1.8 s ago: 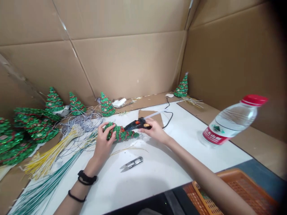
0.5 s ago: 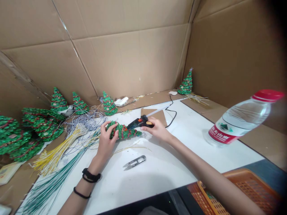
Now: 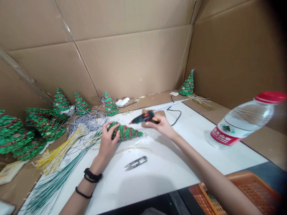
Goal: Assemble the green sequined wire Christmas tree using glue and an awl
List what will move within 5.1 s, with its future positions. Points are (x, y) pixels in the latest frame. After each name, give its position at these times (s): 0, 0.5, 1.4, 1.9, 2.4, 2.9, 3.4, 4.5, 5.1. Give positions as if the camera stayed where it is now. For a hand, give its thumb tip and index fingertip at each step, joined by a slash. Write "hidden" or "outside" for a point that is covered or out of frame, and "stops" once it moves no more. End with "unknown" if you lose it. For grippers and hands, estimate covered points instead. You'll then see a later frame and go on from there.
green sequined Christmas tree with star: (125, 133) (124, 133) (124, 133) (124, 133) (121, 114) stops
black and orange glue gun: (145, 117) (173, 111) (173, 114) stops
wooden-handled awl: hidden hidden (131, 111) (130, 114) (121, 101) (121, 103) stops
left hand: (118, 131)/(119, 125) (123, 138)/(120, 125) (121, 140)/(121, 129) (121, 141)/(121, 129) (122, 120)/(117, 110) (123, 117)/(119, 108) stops
right hand: (147, 122)/(148, 121) (172, 112)/(174, 118) (132, 113)/(133, 113) (131, 114)/(131, 115) (119, 103)/(120, 105) (121, 105)/(121, 107) stops

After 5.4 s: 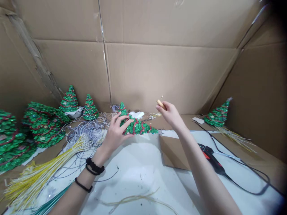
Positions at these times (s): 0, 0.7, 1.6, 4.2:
green sequined Christmas tree with star: (136, 127) (129, 117) (135, 112) (146, 166)
wooden-handled awl: (161, 105) (153, 111) (185, 101) hidden
left hand: (133, 133)/(133, 121) (119, 124)/(128, 122) (123, 119)/(133, 115) (139, 183)/(139, 148)
right hand: (155, 107)/(158, 111) (146, 108)/(144, 97) (174, 91)/(165, 94) unknown

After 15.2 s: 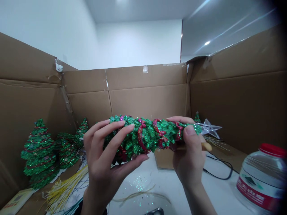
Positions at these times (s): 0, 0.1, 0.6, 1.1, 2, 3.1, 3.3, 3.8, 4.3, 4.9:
green sequined Christmas tree with star: (148, 135) (148, 136) (150, 133) (147, 134) (169, 145) (133, 149) (132, 160) (136, 166) (135, 164) (130, 166)
wooden-handled awl: (201, 146) (202, 147) (206, 155) (202, 152) (202, 128) (154, 177) (150, 187) (150, 189) (154, 180) (154, 184)
left hand: (142, 150)/(135, 127) (142, 150)/(134, 127) (143, 150)/(132, 130) (140, 146)/(134, 134) (164, 153)/(159, 136) (124, 157)/(131, 144) (126, 166)/(133, 152) (126, 171)/(135, 160) (129, 169)/(128, 152) (133, 196)/(127, 198)
right hand: (186, 125)/(169, 124) (186, 126)/(170, 124) (191, 132)/(172, 125) (191, 131)/(171, 122) (191, 112)/(179, 117) (149, 173)/(153, 182) (145, 190)/(143, 188) (147, 188)/(146, 190) (150, 176)/(148, 180) (150, 184)/(151, 186)

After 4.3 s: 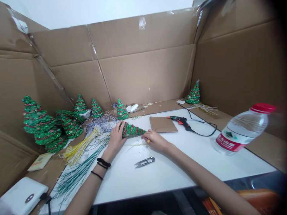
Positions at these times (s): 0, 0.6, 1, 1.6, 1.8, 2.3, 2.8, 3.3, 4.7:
wooden-handled awl: (148, 140) (148, 143) (148, 142) (149, 130) (149, 134) (149, 133) (149, 132) (150, 130) (161, 119)
thin pale yellow wire strands: (137, 145) (136, 146) (127, 139) (130, 136) (136, 158) (135, 157) (138, 156) (141, 155) (150, 133)
left hand: (127, 134)/(125, 121) (131, 151)/(126, 153) (115, 131)/(116, 136) (127, 126)/(129, 131) (141, 135)/(144, 143) (142, 137)/(141, 142) (142, 137)/(142, 140) (143, 138)/(143, 142) (143, 140)/(146, 145)
right hand: (145, 138)/(143, 141) (145, 143)/(145, 144) (146, 142)/(145, 144) (140, 128)/(139, 130) (139, 135)/(139, 138) (141, 136)/(143, 138) (141, 134)/(142, 135) (142, 133)/(144, 135) (160, 118)/(164, 116)

